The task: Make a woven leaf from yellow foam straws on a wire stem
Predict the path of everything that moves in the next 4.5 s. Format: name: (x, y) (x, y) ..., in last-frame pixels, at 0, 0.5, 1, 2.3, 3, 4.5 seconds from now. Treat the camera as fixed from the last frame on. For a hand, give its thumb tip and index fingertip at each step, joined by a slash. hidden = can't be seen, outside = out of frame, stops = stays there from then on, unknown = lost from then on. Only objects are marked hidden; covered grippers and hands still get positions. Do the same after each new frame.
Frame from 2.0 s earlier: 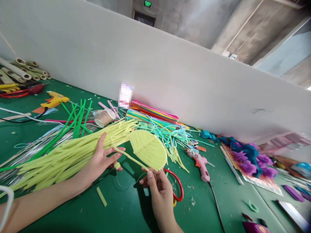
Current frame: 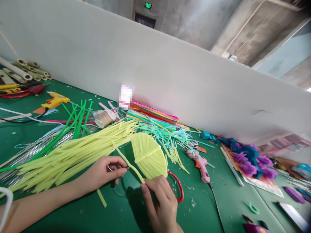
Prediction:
yellow woven leaf on wire stem: (148, 157) (145, 151) (144, 148) (147, 158) (144, 150) (144, 149)
left hand: (128, 170)/(126, 171) (124, 157)/(124, 161) (122, 151)/(122, 160) (127, 160)/(123, 167) (124, 155)/(123, 160) (114, 147)/(131, 146)
right hand: (145, 187)/(141, 185) (148, 179)/(144, 175) (149, 180)/(151, 180) (149, 182)/(140, 186) (150, 172)/(146, 181) (155, 173)/(150, 179)

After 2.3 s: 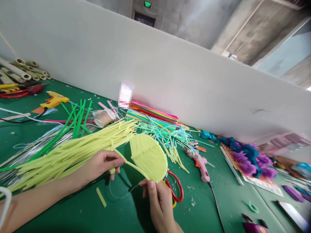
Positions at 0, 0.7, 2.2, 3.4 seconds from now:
yellow woven leaf on wire stem: (147, 157) (143, 150) (144, 149) (125, 157)
left hand: (127, 160)/(123, 167) (123, 155)/(123, 160) (114, 147)/(131, 145) (129, 198)/(140, 183)
right hand: (149, 181)/(139, 186) (150, 172)/(146, 181) (155, 173)/(150, 179) (143, 173)/(141, 179)

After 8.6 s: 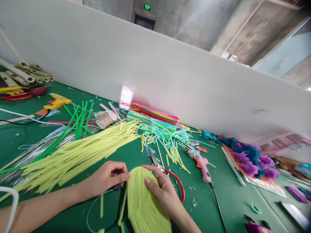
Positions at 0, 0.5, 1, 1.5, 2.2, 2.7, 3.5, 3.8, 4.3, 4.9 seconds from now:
yellow woven leaf on wire stem: (145, 202) (145, 203) (146, 205) (145, 205) (145, 204) (145, 205) (145, 202) (143, 183) (139, 162) (138, 159)
left hand: (132, 178)/(124, 182) (132, 176)/(125, 186) (130, 179)/(118, 185) (128, 181)/(121, 186) (131, 177)/(121, 186) (131, 177)/(120, 186) (132, 177)/(121, 186) (126, 159)/(121, 170) (125, 155)/(125, 160) (128, 159)/(131, 161)
right hand: (147, 178)/(143, 169) (147, 179)/(143, 170) (146, 181)/(141, 173) (146, 182)/(141, 174) (146, 180)/(141, 172) (144, 181)/(140, 172) (145, 179)/(142, 171) (152, 171)/(149, 164) (154, 167)/(149, 161) (138, 187)/(135, 181)

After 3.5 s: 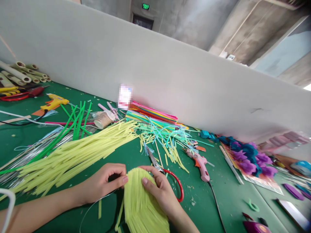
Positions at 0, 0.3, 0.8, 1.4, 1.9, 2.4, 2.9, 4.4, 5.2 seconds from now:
yellow woven leaf on wire stem: (143, 202) (141, 183) (137, 162) (136, 159) (133, 152) (135, 155) (132, 150) (134, 152) (135, 153)
left hand: (130, 177)/(119, 187) (124, 159)/(119, 170) (123, 155)/(123, 160) (126, 159)/(129, 161) (123, 154)/(126, 157) (127, 164)/(127, 159) (125, 159)/(126, 159) (126, 161)/(128, 159) (127, 164)/(130, 160)
right hand: (144, 179)/(140, 171) (150, 170)/(148, 164) (152, 167)/(148, 161) (136, 187)/(133, 181) (143, 178)/(139, 177) (152, 170)/(143, 173) (151, 172)/(146, 169) (151, 166)/(143, 169) (150, 166)/(138, 178)

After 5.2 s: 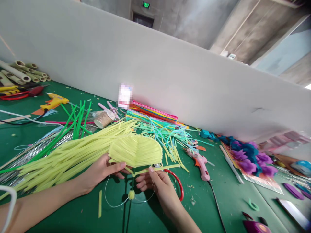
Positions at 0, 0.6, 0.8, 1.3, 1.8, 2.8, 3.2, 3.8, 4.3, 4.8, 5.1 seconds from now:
left hand: (128, 164)/(130, 160) (130, 166)/(133, 165) (129, 165)/(134, 165) (130, 166)/(133, 168) (130, 169)/(131, 172) (128, 168)/(130, 173) (128, 169)/(131, 171) (130, 170)/(132, 174) (127, 162)/(131, 173) (118, 154)/(130, 167) (122, 168)/(132, 166)
right hand: (151, 166)/(138, 178) (155, 165)/(143, 177) (157, 164)/(143, 178) (157, 163)/(143, 177) (152, 166)/(142, 175) (151, 167)/(140, 176) (154, 166)/(141, 175) (157, 163)/(142, 173) (160, 162)/(146, 170) (158, 163)/(149, 168) (159, 163)/(150, 167)

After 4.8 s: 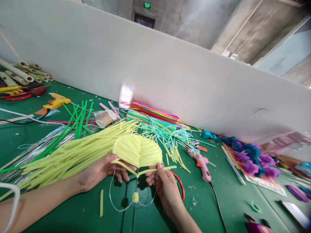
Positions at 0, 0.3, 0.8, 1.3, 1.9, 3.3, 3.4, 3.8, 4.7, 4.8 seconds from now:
yellow woven leaf on wire stem: (138, 152) (140, 150) (128, 157) (121, 157) (122, 158) (122, 162) (121, 162) (122, 162) (122, 158) (122, 158)
left hand: (120, 153)/(131, 167) (123, 168)/(133, 165) (131, 171)/(133, 183) (130, 170)/(130, 183) (129, 166)/(131, 180) (132, 173)/(130, 190) (132, 173)/(130, 190) (131, 173)/(131, 189) (129, 167)/(131, 188) (129, 167)/(131, 188)
right hand: (159, 163)/(150, 168) (160, 163)/(151, 167) (148, 172)/(138, 176) (143, 173)/(135, 183) (145, 171)/(139, 187) (146, 172)/(139, 187) (147, 172)/(140, 186) (148, 171)/(140, 185) (147, 170)/(140, 184) (147, 170)/(140, 182)

